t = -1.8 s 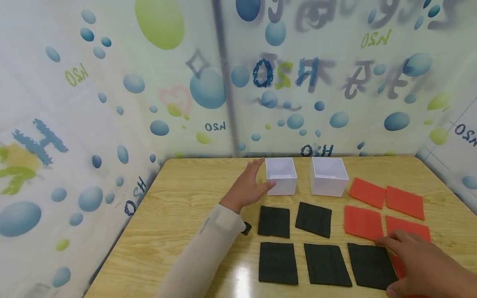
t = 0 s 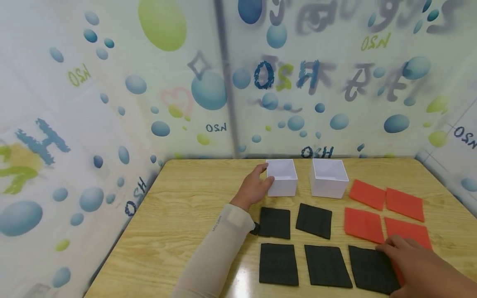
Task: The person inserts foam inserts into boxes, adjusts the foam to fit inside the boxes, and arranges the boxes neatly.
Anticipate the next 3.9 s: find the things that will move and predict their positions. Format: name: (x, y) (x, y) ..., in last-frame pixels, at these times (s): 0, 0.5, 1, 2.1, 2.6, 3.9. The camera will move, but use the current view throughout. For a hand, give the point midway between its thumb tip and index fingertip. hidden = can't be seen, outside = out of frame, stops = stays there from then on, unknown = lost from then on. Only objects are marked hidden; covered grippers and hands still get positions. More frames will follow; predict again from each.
black square foam insert: (373, 269) (373, 268) (370, 264) (354, 234) (347, 220) (313, 185)
right hand: (374, 275) (377, 276) (377, 271) (361, 233) (354, 221) (320, 185)

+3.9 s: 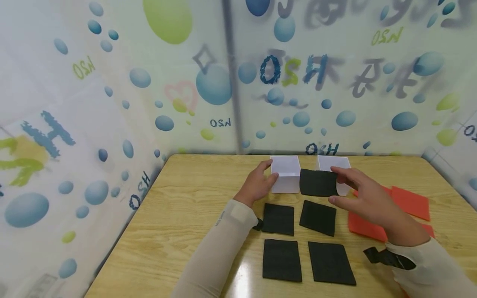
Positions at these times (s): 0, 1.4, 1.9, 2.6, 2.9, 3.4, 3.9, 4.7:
black square foam insert: (318, 183) (293, 162) (291, 162) (286, 163) (285, 164) (285, 165) (283, 165) (278, 167)
right hand: (326, 183) (299, 161) (296, 161) (291, 161) (289, 162) (288, 164) (282, 179) (279, 181)

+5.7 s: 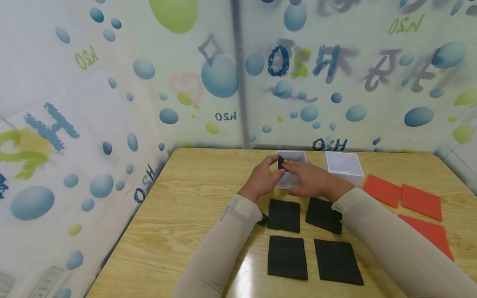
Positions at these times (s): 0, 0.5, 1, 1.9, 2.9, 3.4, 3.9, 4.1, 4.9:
right hand: (281, 177) (279, 177) (278, 179) (285, 170) (319, 208) (337, 232) (339, 245) (338, 252) (338, 262)

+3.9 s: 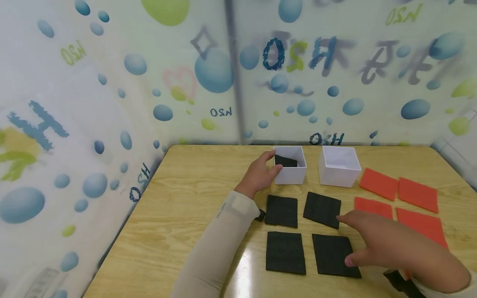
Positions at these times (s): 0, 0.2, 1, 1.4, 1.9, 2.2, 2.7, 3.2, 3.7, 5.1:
black square foam insert: (335, 255) (335, 255) (335, 255) (334, 255) (334, 255) (333, 255) (332, 253) (333, 250) (329, 244) (323, 214)
right hand: (336, 241) (335, 247) (335, 257) (335, 257) (334, 259) (335, 260) (334, 258) (336, 251) (329, 243) (323, 211)

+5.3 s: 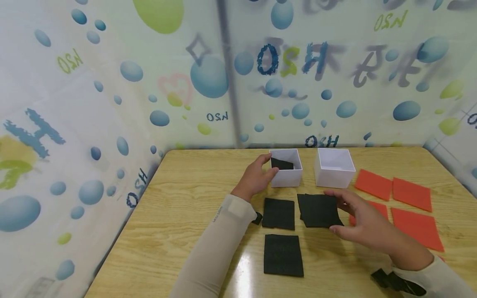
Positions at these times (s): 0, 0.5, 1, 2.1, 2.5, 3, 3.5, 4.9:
black square foam insert: (319, 210) (322, 203) (319, 189) (301, 157) (292, 150) (289, 151) (287, 154) (284, 158)
right hand: (321, 209) (326, 203) (323, 189) (304, 157) (296, 150) (292, 150) (289, 152) (284, 157)

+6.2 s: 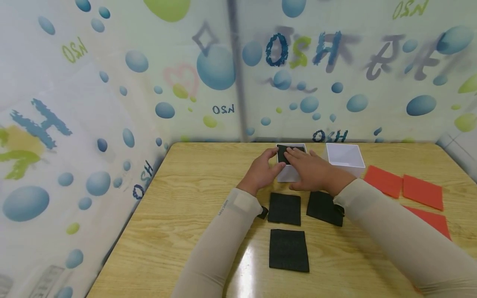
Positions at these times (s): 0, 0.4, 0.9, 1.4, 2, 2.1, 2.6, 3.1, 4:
right hand: (283, 170) (282, 171) (283, 172) (283, 172) (281, 171) (281, 170) (281, 167) (286, 178) (299, 226)

